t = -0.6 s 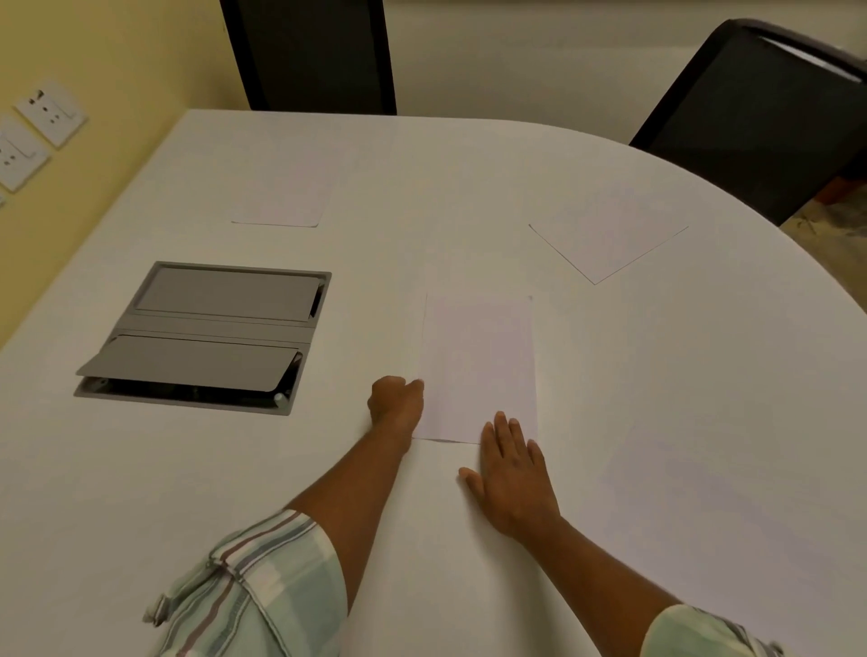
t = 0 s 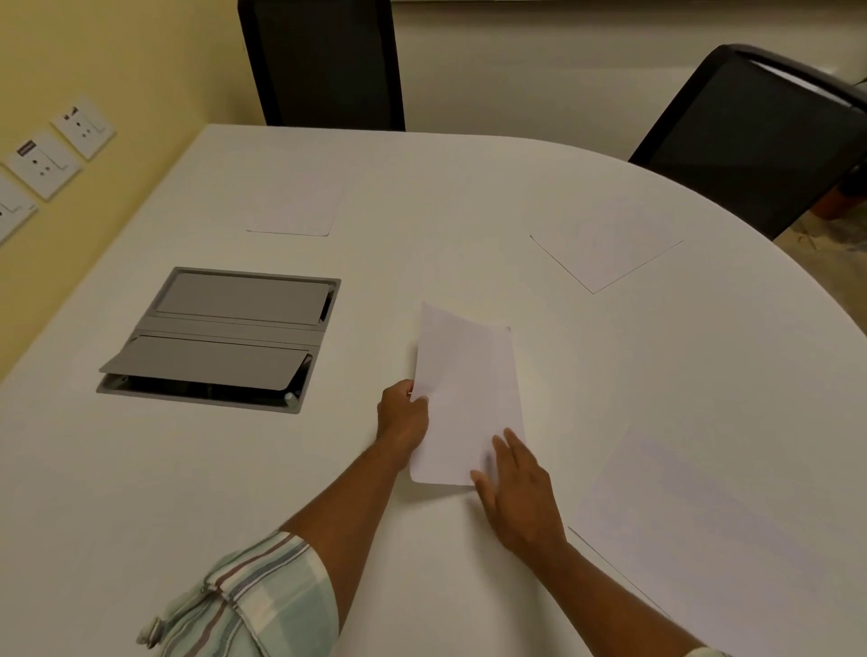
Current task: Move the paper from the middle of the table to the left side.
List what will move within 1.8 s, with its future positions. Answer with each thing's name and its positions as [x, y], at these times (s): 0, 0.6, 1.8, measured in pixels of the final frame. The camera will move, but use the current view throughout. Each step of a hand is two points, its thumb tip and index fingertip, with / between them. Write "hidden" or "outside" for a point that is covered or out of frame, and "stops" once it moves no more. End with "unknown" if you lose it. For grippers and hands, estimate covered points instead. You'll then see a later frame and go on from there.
white sheet of paper: [465, 400] [399, 482] [127, 621]
left hand: [419, 403]/[429, 394] [330, 488]/[338, 475] [41, 635]/[28, 603]
right hand: [479, 467]/[501, 434] [472, 477]/[469, 461] outside

